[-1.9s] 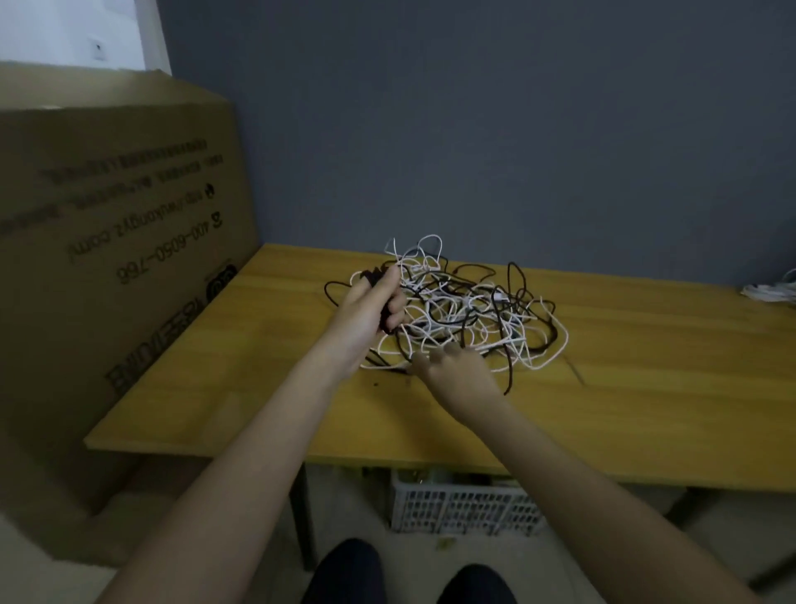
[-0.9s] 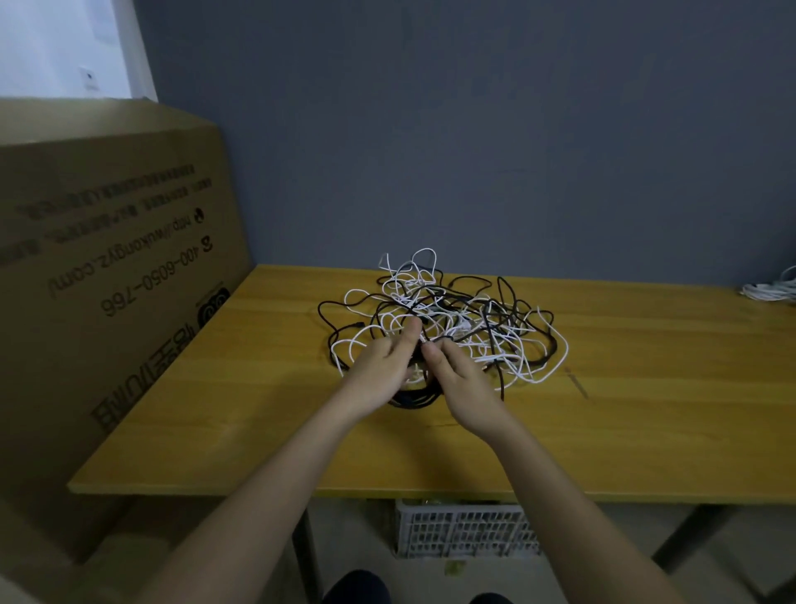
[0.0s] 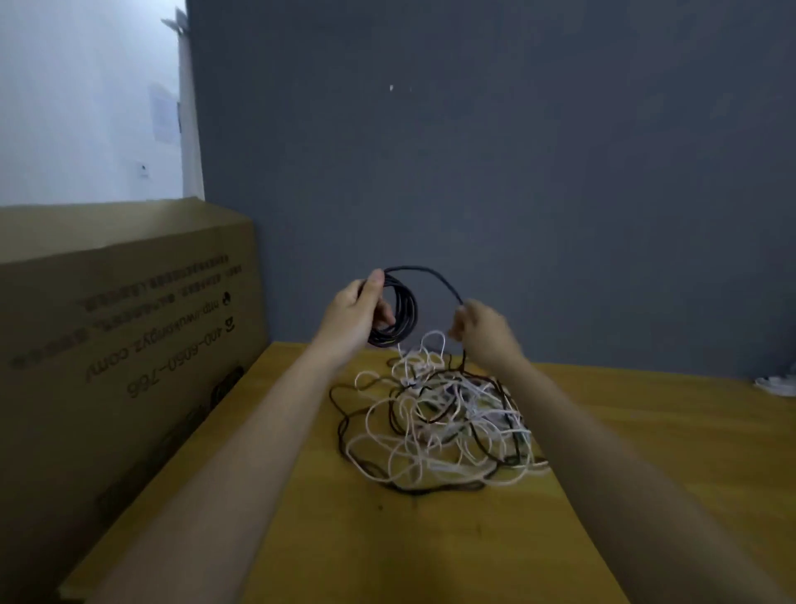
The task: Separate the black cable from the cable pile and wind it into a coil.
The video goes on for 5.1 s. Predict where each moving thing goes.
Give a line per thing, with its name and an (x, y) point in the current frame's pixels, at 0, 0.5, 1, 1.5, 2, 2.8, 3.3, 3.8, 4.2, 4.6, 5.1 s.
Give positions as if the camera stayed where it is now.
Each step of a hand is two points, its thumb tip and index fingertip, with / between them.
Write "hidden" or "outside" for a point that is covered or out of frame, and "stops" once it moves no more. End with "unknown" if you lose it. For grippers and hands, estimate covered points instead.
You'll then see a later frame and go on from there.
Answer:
black cable: (393, 310) (429, 253) (427, 288) (417, 349) (414, 414) (447, 298) (432, 354) (427, 393) (412, 414) (417, 389) (451, 333)
tangle of white and black cables: (442, 417) (473, 408) (462, 470) (462, 470) (462, 470) (465, 398) (447, 471) (447, 471) (447, 471) (447, 471) (467, 407)
left hand: (380, 268)/(390, 300) (420, 203)/(421, 242) (427, 248)/(423, 282) (430, 341)/(427, 351) (433, 397)/(432, 412) (460, 273)/(448, 299) (429, 323)/(428, 353) (447, 401)/(423, 391) (434, 429)/(415, 433) (435, 391)/(425, 409) (459, 330)/(444, 342)
right hand: (459, 309)/(459, 328) (516, 184)/(498, 203) (464, 336)/(451, 321) (430, 386)/(450, 377) (427, 410)/(431, 378) (522, 256)/(509, 268) (441, 411)/(433, 383) (449, 439)/(439, 431) (444, 432)/(442, 422) (462, 407)/(465, 417) (520, 341)/(521, 340)

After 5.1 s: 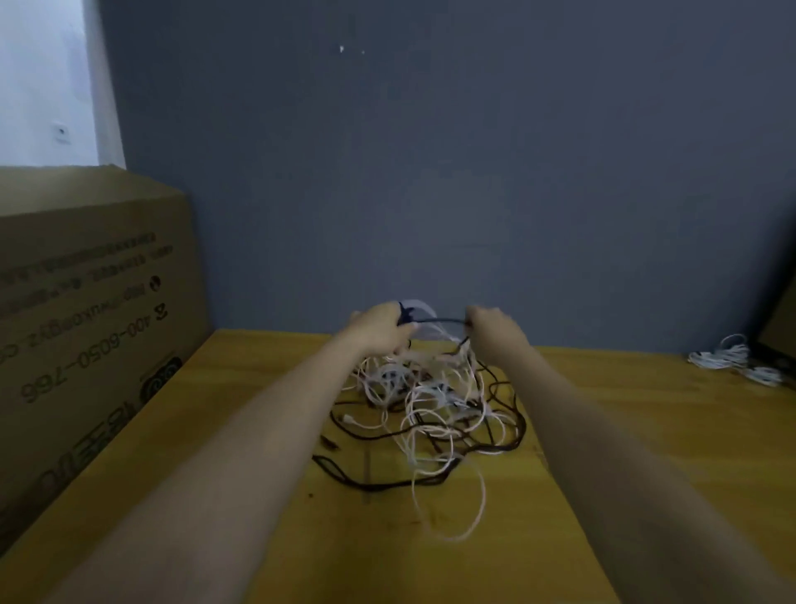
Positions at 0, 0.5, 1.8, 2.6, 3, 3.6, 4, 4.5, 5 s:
black cable: (405, 316) (416, 302) (393, 339) (410, 283) (377, 199) (379, 238) (402, 258) (374, 351) (382, 319)
tangle of white and black cables: (420, 396) (426, 418) (414, 429) (422, 419) (423, 414) (424, 382) stops
left hand: (413, 314)/(398, 327) (432, 298)/(423, 320) (424, 339)/(405, 346) (434, 293)/(421, 290) (401, 207)/(385, 205) (398, 246)/(385, 242) (437, 262)/(414, 265) (411, 339)/(377, 357) (409, 310)/(402, 331)
right hand: (477, 324)/(478, 323) (446, 358)/(450, 363) (449, 360)/(442, 365) (458, 354)/(466, 355) (472, 356)/(495, 366) (481, 290)/(481, 267) (493, 254)/(480, 259) (505, 288)/(502, 293) (388, 440)/(389, 440)

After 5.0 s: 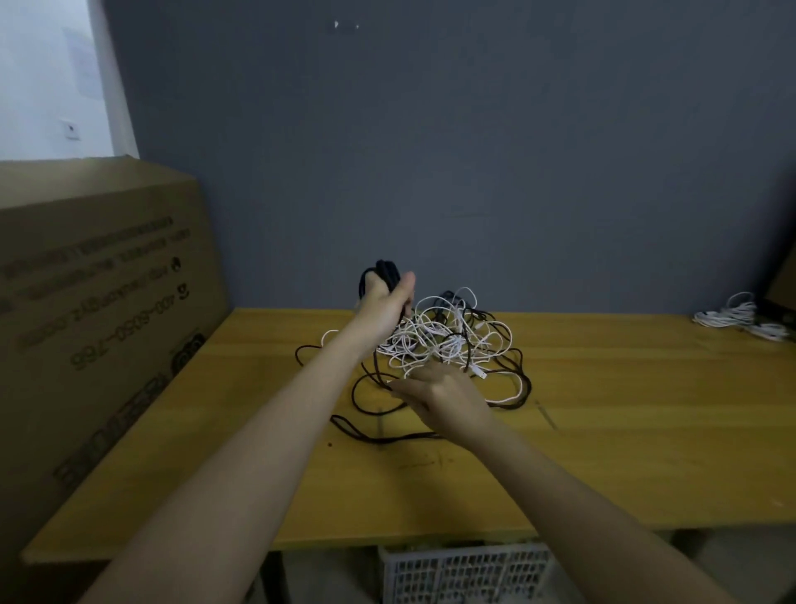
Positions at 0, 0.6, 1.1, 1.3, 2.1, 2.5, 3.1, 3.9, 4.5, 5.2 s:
black cable: (386, 281) (417, 337) (383, 278) (377, 279) (382, 337) (383, 315) (398, 360) (358, 337) (343, 314) (341, 304)
tangle of white and black cables: (438, 349) (438, 349) (431, 333) (425, 342) stops
left hand: (410, 271)/(404, 291) (435, 316)/(428, 339) (393, 245)/(397, 283) (387, 250)/(394, 278) (390, 303)/(386, 333) (379, 273)/(396, 300) (426, 360)/(403, 376) (367, 320)/(369, 339) (350, 296)/(357, 317) (356, 290)/(358, 313)
right hand: (396, 389)/(398, 391) (436, 325)/(438, 328) (509, 208)/(494, 213) (469, 292)/(469, 303) (509, 260)/(497, 262) (434, 403)/(421, 393) (440, 378)/(442, 362) (466, 357)/(469, 362) (418, 395)/(415, 401) (506, 283)/(494, 282)

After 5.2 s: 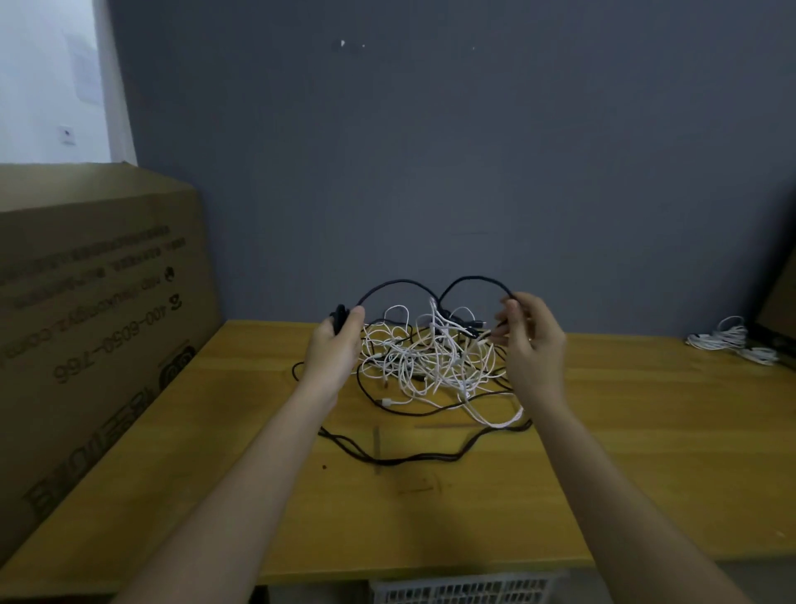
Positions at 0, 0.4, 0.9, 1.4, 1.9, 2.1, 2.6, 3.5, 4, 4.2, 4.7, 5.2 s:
black cable: (342, 321) (372, 325) (392, 353) (382, 356) (384, 337) (382, 330) (379, 335) (404, 317) (418, 326) (375, 309) (404, 368) (381, 341)
tangle of white and black cables: (429, 361) (451, 361) (453, 381) stops
left hand: (358, 307)/(359, 330) (390, 316)/(382, 340) (414, 346)/(399, 369) (406, 349)/(391, 372) (402, 323)/(402, 348) (399, 314)/(404, 339) (396, 322)/(396, 346) (426, 305)/(423, 330) (424, 286)/(426, 323) (396, 275)/(393, 314) (438, 378)/(408, 381) (410, 350)/(403, 340)
right hand: (511, 304)/(499, 303) (554, 312)/(555, 289) (490, 410)/(482, 375) (474, 419)/(470, 420) (545, 382)/(538, 380) (525, 408)/(516, 415) (537, 363)/(528, 358) (469, 346)/(468, 327) (438, 344)/(428, 349) (418, 404)/(404, 402) (431, 399)/(421, 395) (456, 434)/(453, 403)

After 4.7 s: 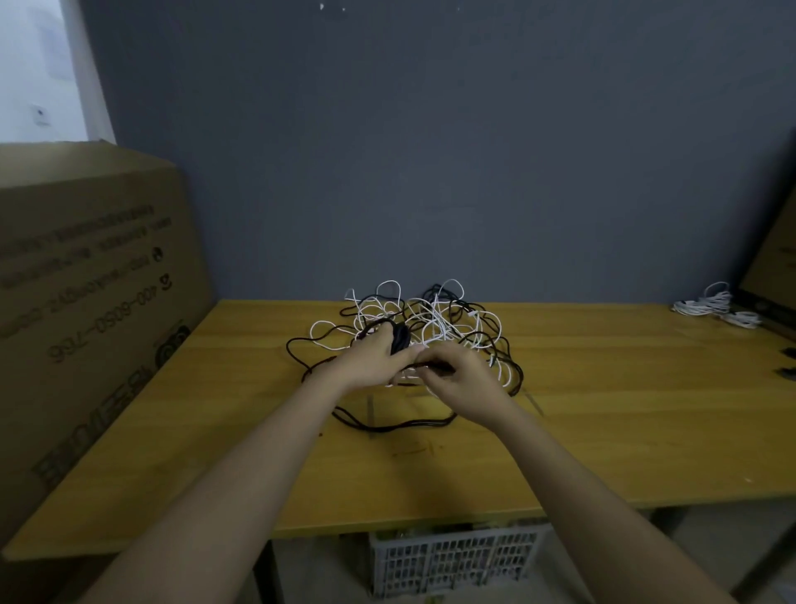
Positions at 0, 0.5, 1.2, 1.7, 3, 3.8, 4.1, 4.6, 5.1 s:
black cable: (393, 338) (371, 312) (385, 273) (382, 277) (375, 295) (397, 366) (399, 354) (389, 348) (387, 354)
left hand: (427, 346)/(398, 350) (398, 320)/(391, 311) (420, 261)/(393, 284) (414, 266)/(395, 297) (385, 262)/(389, 294) (429, 373)/(406, 389) (419, 360)/(405, 373) (399, 328)/(399, 351) (386, 292)/(391, 354)
right hand: (420, 366)/(411, 363) (446, 399)/(443, 370) (492, 253)/(484, 269) (473, 278)/(470, 292) (398, 346)/(387, 329) (429, 377)/(427, 375) (429, 382)/(438, 360) (417, 351)/(408, 325) (419, 326)/(404, 304)

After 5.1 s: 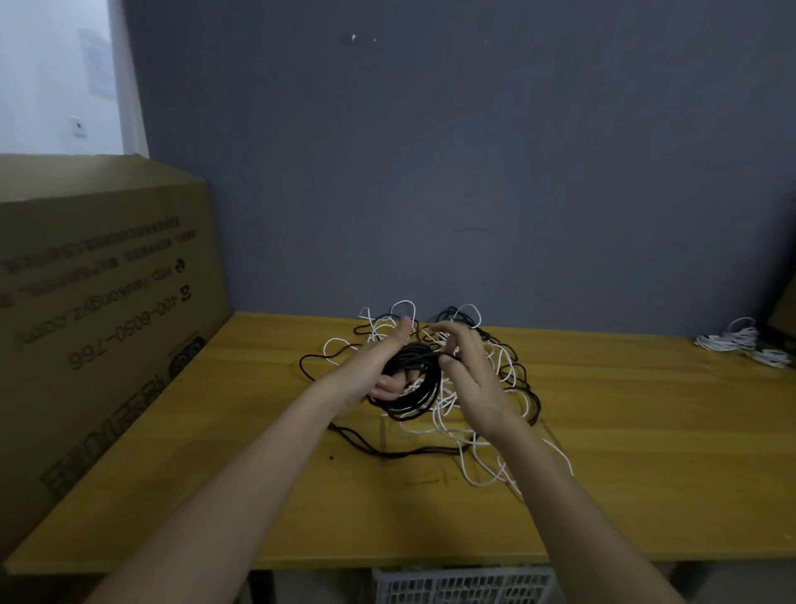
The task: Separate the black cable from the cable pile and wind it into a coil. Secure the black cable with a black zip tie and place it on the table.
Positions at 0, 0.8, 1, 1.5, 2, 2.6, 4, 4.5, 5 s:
black cable: (408, 380) (424, 303) (438, 266) (499, 198) (652, 249) outside outside outside outside
left hand: (410, 316)/(412, 379) (416, 256)/(422, 297) (445, 230)/(436, 252) (509, 166)/(494, 183) (661, 211)/(652, 237) (690, 295)/(689, 303) outside outside outside
right hand: (441, 352)/(426, 328) (437, 281)/(430, 293) (451, 246)/(439, 254) (501, 181)/(498, 179) (657, 235)/(642, 235) outside outside outside outside

